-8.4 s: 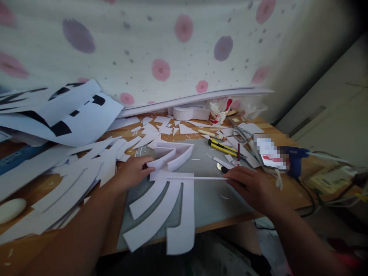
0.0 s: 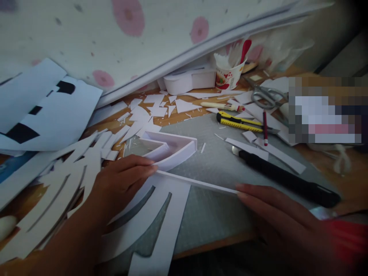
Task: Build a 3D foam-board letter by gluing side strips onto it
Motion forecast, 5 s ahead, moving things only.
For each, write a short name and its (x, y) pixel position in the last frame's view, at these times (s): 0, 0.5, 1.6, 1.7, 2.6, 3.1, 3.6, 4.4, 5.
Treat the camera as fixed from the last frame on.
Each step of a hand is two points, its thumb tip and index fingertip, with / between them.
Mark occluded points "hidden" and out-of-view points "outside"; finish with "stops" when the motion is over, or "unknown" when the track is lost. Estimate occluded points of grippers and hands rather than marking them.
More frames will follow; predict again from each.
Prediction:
white foam-board side strip: (197, 182) (205, 185) (185, 182) (185, 183) (177, 183) (174, 185) (170, 184) (168, 217) hidden
black utility knife: (285, 178) (265, 164) (266, 230) (251, 218) (233, 212) (225, 215) (226, 214) (265, 251) hidden
left hand: (149, 172)/(157, 172) (147, 171)/(157, 172) (149, 171)/(159, 172) (149, 171)/(159, 171) (149, 171)/(159, 173) (149, 173)/(159, 175) (148, 174)/(157, 180) (126, 214)/(133, 193) unknown
right hand: (252, 210)/(240, 198) (275, 174)/(266, 160) (204, 237)/(209, 222) (200, 230)/(204, 210) (187, 214)/(196, 207) (182, 215)/(191, 207) (178, 210)/(189, 201) (220, 208)/(202, 185) unknown

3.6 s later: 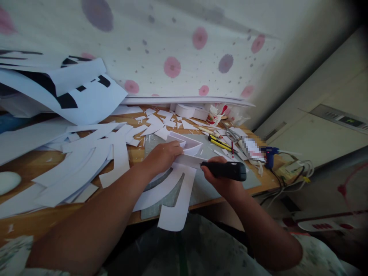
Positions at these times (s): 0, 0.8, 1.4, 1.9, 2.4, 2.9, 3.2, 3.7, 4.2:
white foam-board side strip: (191, 162) (204, 164) (225, 179) (215, 184) (202, 182) (186, 173) (183, 171) (190, 179) (223, 202)
white foam-board offcut: hidden hidden hidden hidden (222, 183) (211, 165) (228, 169) stops
black utility knife: (224, 169) (240, 177) (288, 187) (268, 194) (249, 187) (219, 166) (216, 164) stops
blue hot glue gun: (269, 154) (269, 154) (269, 154) (269, 154) (269, 154) (269, 154) (269, 154) (273, 158) (281, 165)
left hand: (179, 154)/(180, 160) (192, 156)/(195, 148) (227, 195)/(222, 160) (217, 199)/(215, 169) (203, 185)/(196, 163) (192, 178)/(182, 158) (194, 176)/(181, 160) (202, 173)/(186, 161) (234, 215)/(222, 183)
right hand: (203, 167)/(207, 166) (223, 165)/(216, 155) (246, 174)/(241, 163) (239, 179)/(233, 170) (227, 175)/(221, 166) (223, 160)/(212, 152) (238, 157)/(233, 151) unknown

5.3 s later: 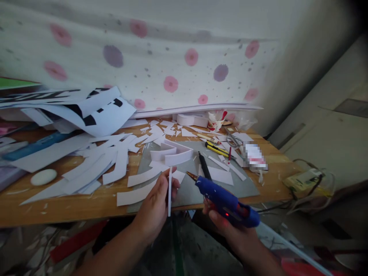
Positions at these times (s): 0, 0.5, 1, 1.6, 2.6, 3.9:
white foam-board side strip: (170, 192) (174, 190) (173, 190) (170, 187) (161, 184) (154, 179)
blue hot glue gun: (225, 202) (218, 207) (216, 203) (214, 208) (208, 220) (208, 228)
left hand: (165, 175)/(175, 170) (173, 181)/(174, 170) (173, 181)/(174, 170) (169, 178)/(169, 168) (162, 176)/(161, 167) (154, 173)/(153, 165)
right hand: (210, 210)/(210, 205) (202, 214)/(203, 214) (200, 211)/(205, 213) (200, 214)/(203, 219) (196, 227)/(196, 227) (201, 233)/(202, 237)

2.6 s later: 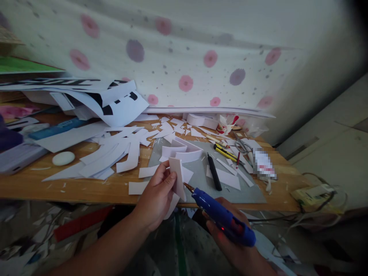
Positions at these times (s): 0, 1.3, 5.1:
white foam-board side strip: (178, 178) (171, 172) hidden
blue hot glue gun: (223, 218) (221, 226) (285, 166)
left hand: (179, 170)/(178, 161) (173, 166)/(170, 158) unknown
right hand: (208, 224)/(209, 223) (212, 230)/(213, 234) (285, 155)/(287, 153)

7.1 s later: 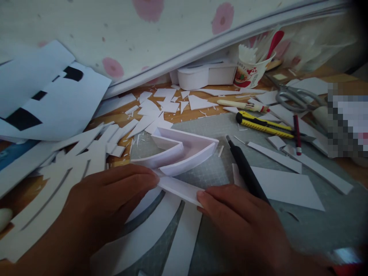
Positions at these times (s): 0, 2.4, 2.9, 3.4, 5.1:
white foam-board side strip: (179, 189) (185, 182) (186, 184) (187, 180) (189, 175)
right hand: (206, 221)/(192, 204) (218, 192)/(210, 200) (221, 190)/(212, 201) (219, 192)/(212, 202) outside

